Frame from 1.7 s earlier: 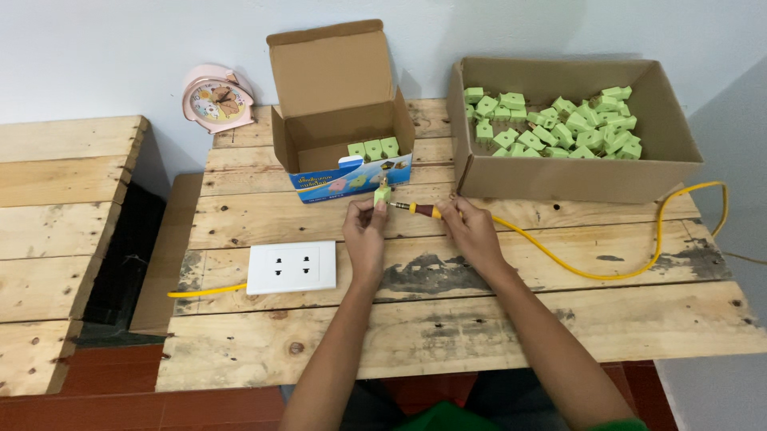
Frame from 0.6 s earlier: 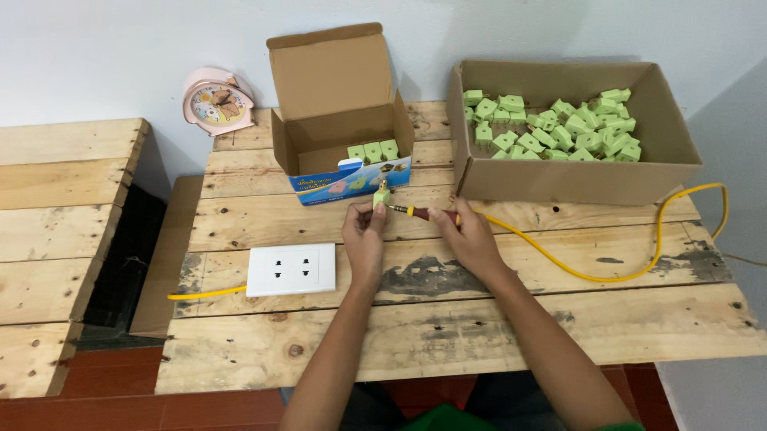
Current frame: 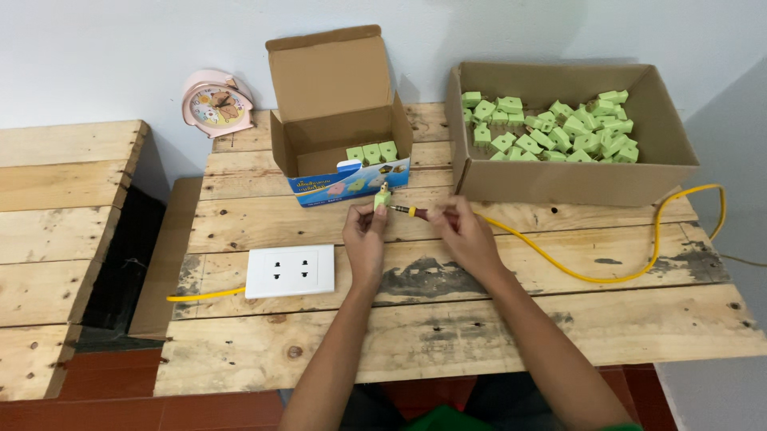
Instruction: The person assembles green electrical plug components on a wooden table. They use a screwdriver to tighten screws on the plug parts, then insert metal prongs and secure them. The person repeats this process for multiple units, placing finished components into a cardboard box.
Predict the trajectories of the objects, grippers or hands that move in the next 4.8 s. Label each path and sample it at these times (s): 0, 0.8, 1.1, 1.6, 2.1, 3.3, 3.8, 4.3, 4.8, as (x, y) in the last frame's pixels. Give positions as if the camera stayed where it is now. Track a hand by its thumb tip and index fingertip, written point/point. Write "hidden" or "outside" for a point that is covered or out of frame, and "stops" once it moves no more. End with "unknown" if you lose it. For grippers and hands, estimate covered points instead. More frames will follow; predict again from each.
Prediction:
red and yellow screwdriver: (422, 213) (422, 214) (421, 213) (419, 215) (420, 214) (441, 196) (441, 208) stops
green electrical plug: (382, 200) (381, 199) (379, 199) (378, 198) (379, 199) (365, 190) (341, 180) (333, 151) (334, 160)
left hand: (379, 203)/(376, 206) (380, 203)/(376, 207) (376, 203)/(373, 206) (378, 203)/(374, 205) (378, 204)/(375, 206) (368, 198)/(354, 191) (343, 184)/(337, 174) (332, 154)/(319, 154) (320, 157)/(314, 155)
right hand: (430, 215)/(439, 208) (427, 216)/(440, 210) (426, 221)/(444, 224) (427, 215)/(431, 216) (436, 212)/(443, 218) (445, 204)/(452, 194) (442, 224)/(431, 219) (441, 229)/(434, 227) (439, 230)/(431, 227)

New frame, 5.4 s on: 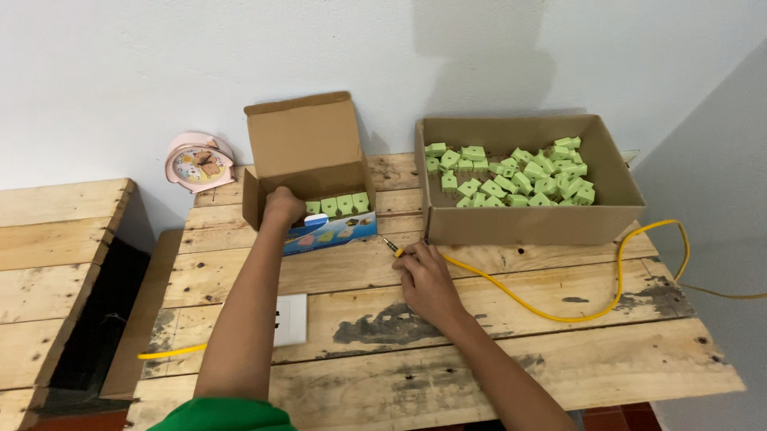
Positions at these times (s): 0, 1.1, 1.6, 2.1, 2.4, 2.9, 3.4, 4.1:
green electrical plug: hidden hidden hidden hidden hidden hidden (406, 216) (373, 273)
left hand: (302, 210)/(297, 208) (358, 153)/(352, 151) (442, 198)/(449, 180) (473, 214)/(459, 210) (473, 209)/(458, 202) (460, 188)/(459, 181) (403, 237)/(388, 224) (390, 286)/(370, 289)
right hand: (407, 273)/(397, 270) (405, 276)/(397, 265) (398, 274)/(402, 255) (390, 281)/(399, 250) (387, 280)/(399, 244) (406, 271)/(408, 255) (411, 273)/(407, 254) (412, 254)/(413, 246)

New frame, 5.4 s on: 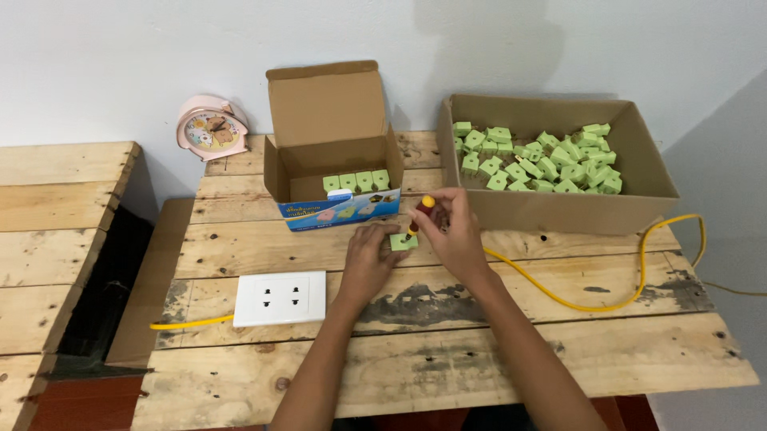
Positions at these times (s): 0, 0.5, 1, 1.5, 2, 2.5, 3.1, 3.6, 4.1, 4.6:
right hand: (409, 213)/(430, 195) (412, 218)/(432, 203) (415, 220)/(434, 205) (414, 219)/(422, 200) (418, 218)/(414, 201) (405, 222)/(407, 195) (420, 212)/(409, 198) (421, 206)/(407, 197) (423, 207)/(407, 195) (429, 205)/(412, 198)

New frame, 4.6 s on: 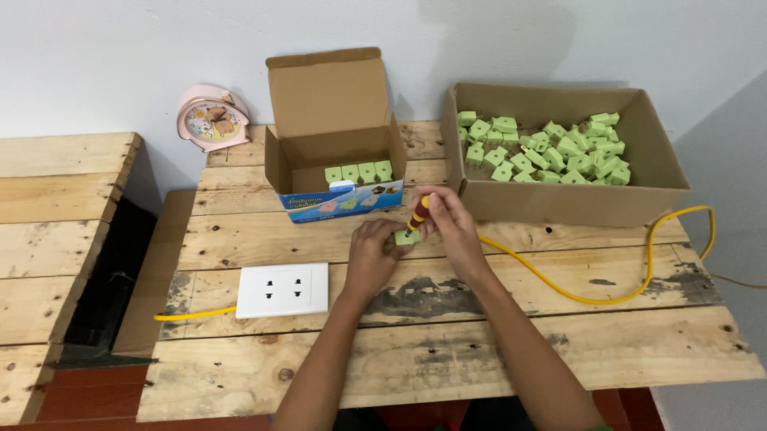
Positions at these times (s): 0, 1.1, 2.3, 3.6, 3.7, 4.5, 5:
right hand: (434, 197)/(416, 189) (430, 200)/(428, 191) (437, 201)/(421, 192) (442, 197)/(425, 193) (449, 191)/(427, 185) (418, 208)/(416, 194) (408, 217)/(424, 221)

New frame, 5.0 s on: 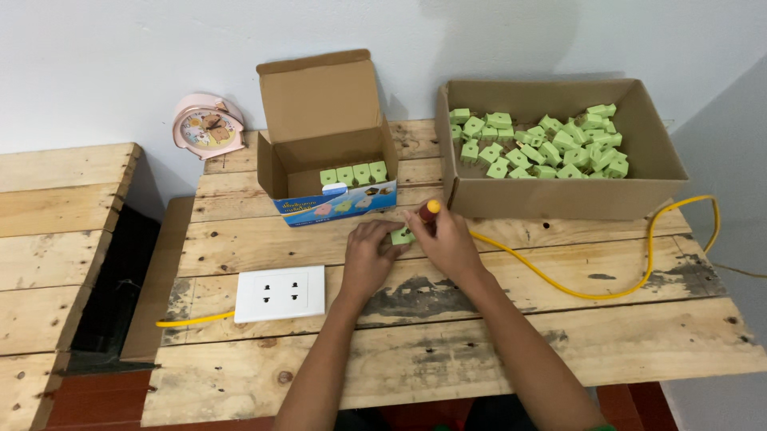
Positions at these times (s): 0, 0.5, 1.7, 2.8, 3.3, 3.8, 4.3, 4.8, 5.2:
red and yellow screwdriver: (425, 215) (433, 211) (414, 216) (437, 203) (432, 211) (428, 215) (428, 220) (428, 219) (426, 211)
green electrical plug: (401, 236) (404, 236) (400, 238) (399, 232) (392, 223) (404, 215) (404, 215) (403, 214) (381, 209)
left hand: (407, 248)/(403, 226) (405, 246)/(403, 225) (405, 249)/(401, 232) (402, 243)/(400, 221) (395, 233)/(389, 210) (390, 233)/(406, 221) (400, 237)/(415, 227) (388, 232)/(410, 221) (380, 224)/(372, 198)
right hand: (402, 217)/(418, 219) (416, 209)/(423, 209) (390, 223)/(411, 227) (411, 204)/(421, 212) (413, 214)/(422, 205) (417, 202)/(417, 213) (418, 206)/(417, 216) (422, 205)/(420, 215) (424, 201)/(423, 207)

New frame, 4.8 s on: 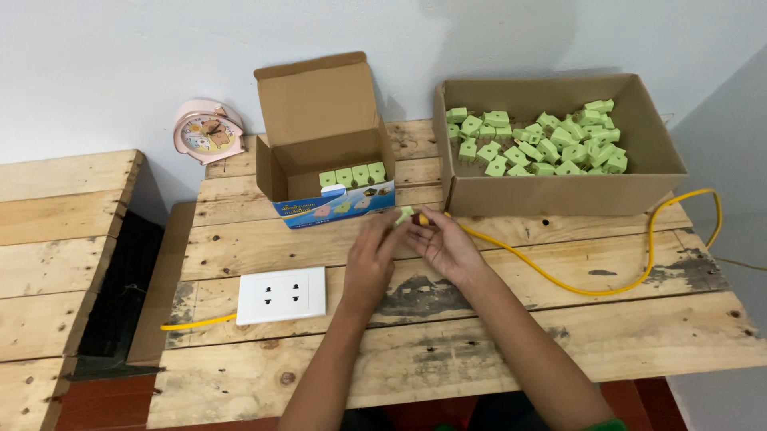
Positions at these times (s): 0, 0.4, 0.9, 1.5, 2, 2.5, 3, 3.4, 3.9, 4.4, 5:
red and yellow screwdriver: (429, 219) (427, 211) (420, 209) (458, 236) (462, 244) (460, 243) (461, 242) (461, 242) stops
green electrical plug: (404, 214) (382, 210) (383, 210) (417, 249) (425, 284) stops
left hand: (389, 232)/(411, 221) (381, 224)/(372, 199) (382, 224)/(371, 198) (414, 263)/(408, 237) (419, 299)/(423, 271) (411, 288)/(408, 257) (398, 278)/(397, 271) (407, 276)/(416, 269) (399, 272)/(412, 267) (407, 263)/(401, 258) (404, 278)/(400, 274)
right hand: (423, 205)/(421, 215) (424, 201)/(424, 207) (420, 203)/(416, 200) (457, 253)/(446, 243) (463, 257)/(455, 253) (465, 260)/(453, 240) (458, 253)/(460, 236) (460, 250)/(459, 237) stops

